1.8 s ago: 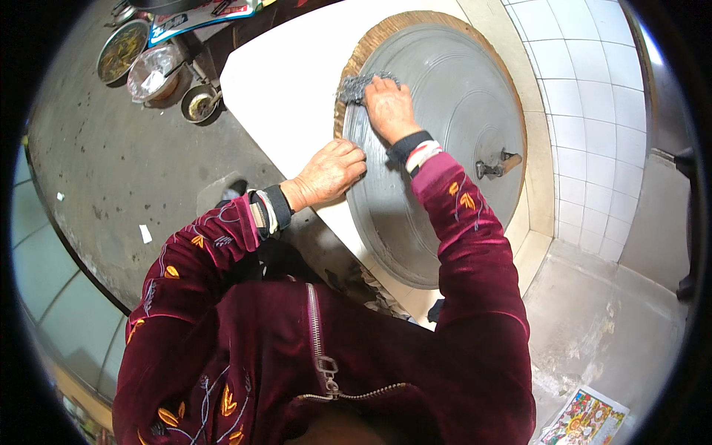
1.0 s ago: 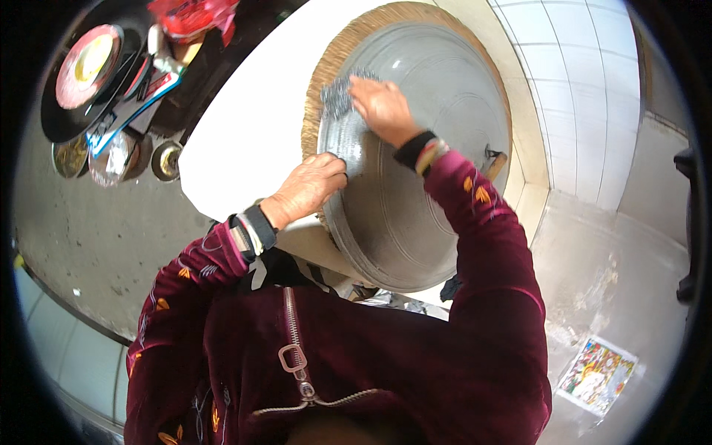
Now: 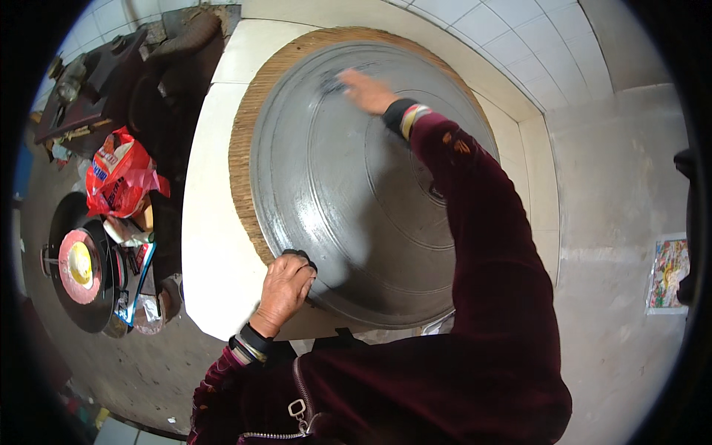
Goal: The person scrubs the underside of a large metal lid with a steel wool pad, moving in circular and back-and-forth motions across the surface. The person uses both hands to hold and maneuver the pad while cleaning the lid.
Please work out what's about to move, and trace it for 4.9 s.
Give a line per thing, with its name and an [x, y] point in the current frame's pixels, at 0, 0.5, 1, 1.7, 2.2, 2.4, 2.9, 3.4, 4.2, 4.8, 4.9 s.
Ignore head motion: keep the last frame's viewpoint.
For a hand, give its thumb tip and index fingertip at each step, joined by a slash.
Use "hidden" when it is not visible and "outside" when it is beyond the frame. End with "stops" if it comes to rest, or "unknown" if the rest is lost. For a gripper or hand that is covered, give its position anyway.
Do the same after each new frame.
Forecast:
steel wool pad: [334, 82] [383, 59] [338, 82] [305, 182] [338, 249] [323, 202] [366, 268] [346, 161] [370, 236] [358, 269] [397, 268]
left hand: [311, 279]/[311, 273] [311, 285]/[313, 277] [313, 284]/[314, 276] [313, 279]/[314, 273] [312, 274]/[313, 267] [311, 274]/[312, 268] [311, 273]/[313, 268] [311, 272]/[313, 267] [308, 269]/[311, 265] [298, 264]/[302, 258] [298, 264]/[301, 259]
right hand: [343, 97]/[337, 80] [384, 70]/[387, 62] [347, 93]/[340, 75] [326, 187]/[307, 166] [350, 264]/[328, 243] [343, 208]/[324, 186] [379, 276]/[361, 257] [362, 178]/[352, 154] [384, 247]/[373, 229] [365, 285]/[355, 269] [406, 281]/[403, 266]

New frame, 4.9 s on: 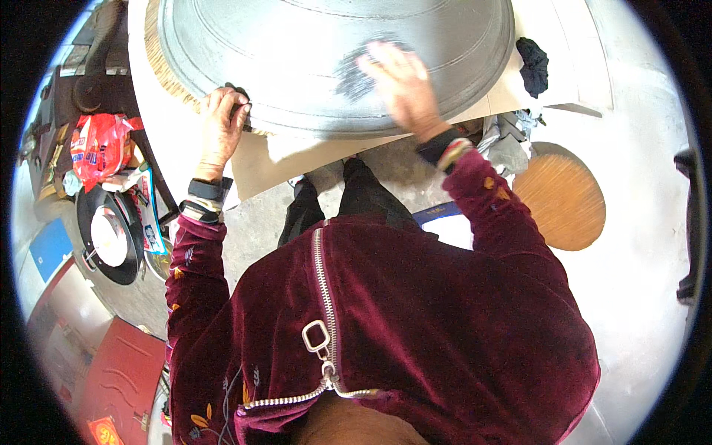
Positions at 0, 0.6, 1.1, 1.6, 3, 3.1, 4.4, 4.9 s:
steel wool pad: [365, 67] [399, 51] [369, 82] outside outside outside outside outside
left hand: [246, 107]/[243, 99] [228, 111]/[228, 105] [235, 112]/[234, 99] [376, 77]/[375, 38] [407, 87]/[379, 51] [407, 87]/[379, 51] [407, 85]/[386, 44] [409, 83]/[383, 46]
right hand: [386, 80]/[369, 61] [413, 63]/[401, 43] [382, 90]/[367, 69] outside outside outside outside outside

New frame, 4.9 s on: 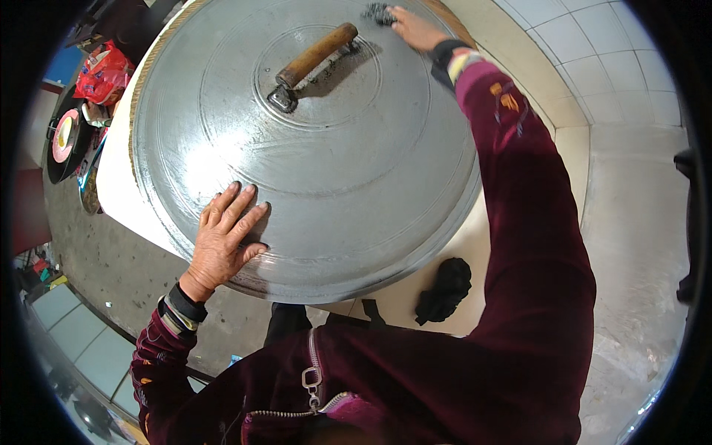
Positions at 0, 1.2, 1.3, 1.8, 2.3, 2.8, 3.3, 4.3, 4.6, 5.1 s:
steel wool pad: [380, 14] [463, 89] [465, 126] [443, 34] [473, 129] [350, 99] [220, 116] [199, 202] [206, 204] [198, 187]
left hand: [265, 252]/[263, 205] [259, 246]/[254, 198] [259, 245]/[256, 197] [260, 251]/[250, 205] [265, 246]/[256, 197] [267, 236]/[266, 190] [239, 240]/[227, 217] [191, 242]/[176, 224] [180, 247]/[168, 224] [199, 213]/[196, 190]
right hand: [392, 28]/[386, 11] [461, 101]/[465, 89] [465, 136]/[468, 120] [447, 45]/[449, 43] [471, 143]/[477, 125] [363, 123]/[353, 89] [238, 125]/[221, 103] [214, 207]/[189, 200] [227, 211]/[199, 196] [217, 220]/[200, 201]

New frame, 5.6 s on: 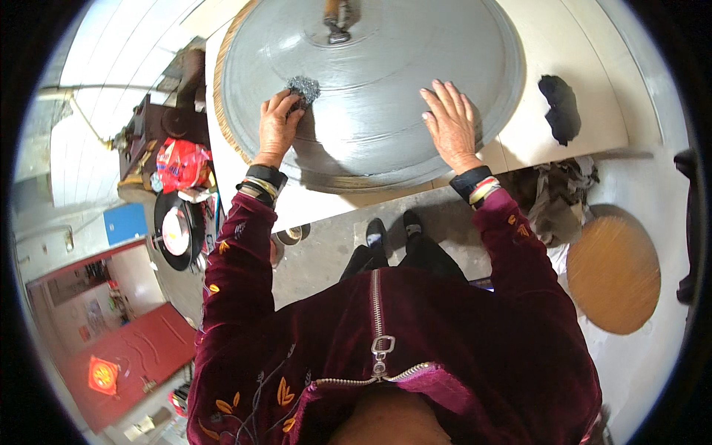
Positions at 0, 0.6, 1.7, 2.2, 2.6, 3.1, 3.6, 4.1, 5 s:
steel wool pad: [301, 90] [418, 103] [457, 90] [398, 84] [387, 77] [349, 59] [325, 111] outside [384, 4]
left hand: [300, 115]/[301, 99] [396, 126]/[413, 110] [437, 98]/[455, 91] [375, 97]/[392, 86] [368, 94]/[380, 79] [339, 81]/[346, 64] [320, 136]/[326, 110] [383, 20]/[374, 5] [394, 27]/[385, 6]
right hand: [426, 114]/[425, 91] [432, 125]/[439, 104] [430, 143]/[442, 129] [430, 141]/[441, 128] [431, 141]/[441, 127] [434, 140]/[445, 127] [436, 141]/[445, 127] [434, 146]/[442, 130] [432, 146]/[441, 129]

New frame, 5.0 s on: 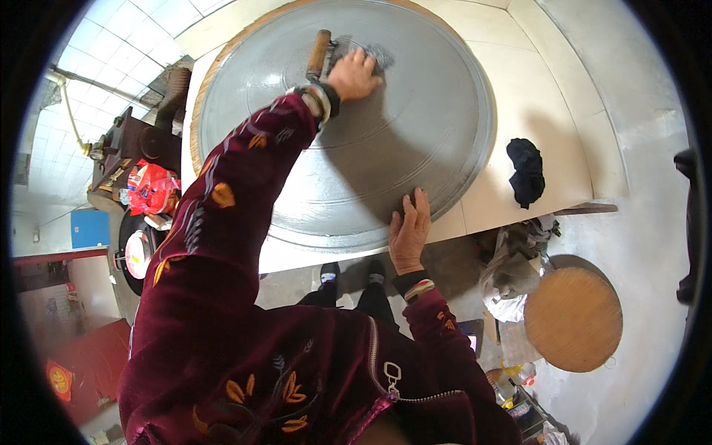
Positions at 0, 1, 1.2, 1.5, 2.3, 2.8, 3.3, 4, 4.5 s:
steel wool pad: [370, 58] [285, 89] [308, 51] [311, 84] [319, 63] [290, 126] [308, 107] [287, 133] [324, 134]
left hand: [376, 84]/[371, 60] [275, 113]/[282, 90] [302, 69]/[309, 53] [301, 92]/[314, 75] [305, 70]/[315, 58] [273, 146]/[282, 124] [289, 120]/[298, 101] [274, 146]/[282, 138] [301, 141]/[307, 137]

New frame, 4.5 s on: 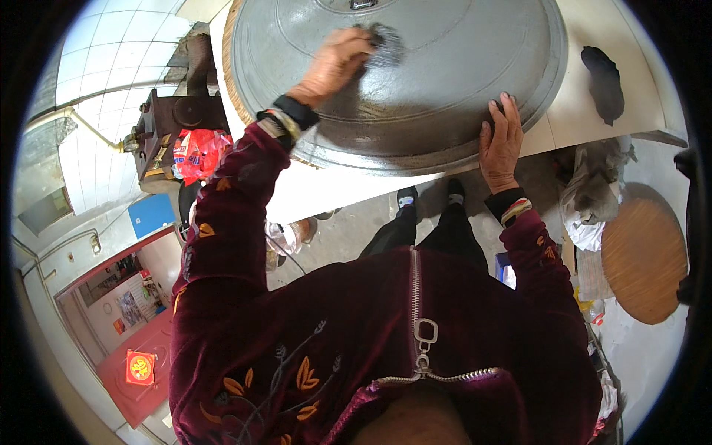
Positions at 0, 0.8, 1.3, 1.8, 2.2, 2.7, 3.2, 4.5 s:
steel wool pad: [382, 46] [286, 30] [289, 16] [296, 76] [346, 111] [379, 107] [418, 91] [458, 92]
left hand: [357, 58]/[363, 52] [282, 40]/[286, 34] [285, 28]/[287, 24] [291, 92]/[291, 87] [331, 121]/[331, 118] [360, 120]/[363, 112] [400, 105]/[405, 100] [447, 96]/[453, 93]
right hand: [486, 121]/[491, 102] [488, 121]/[492, 102] [491, 121]/[494, 103] [490, 118]/[498, 100] [497, 121]/[500, 100] [493, 120]/[497, 102] [485, 120]/[492, 101] [496, 131]/[504, 109]

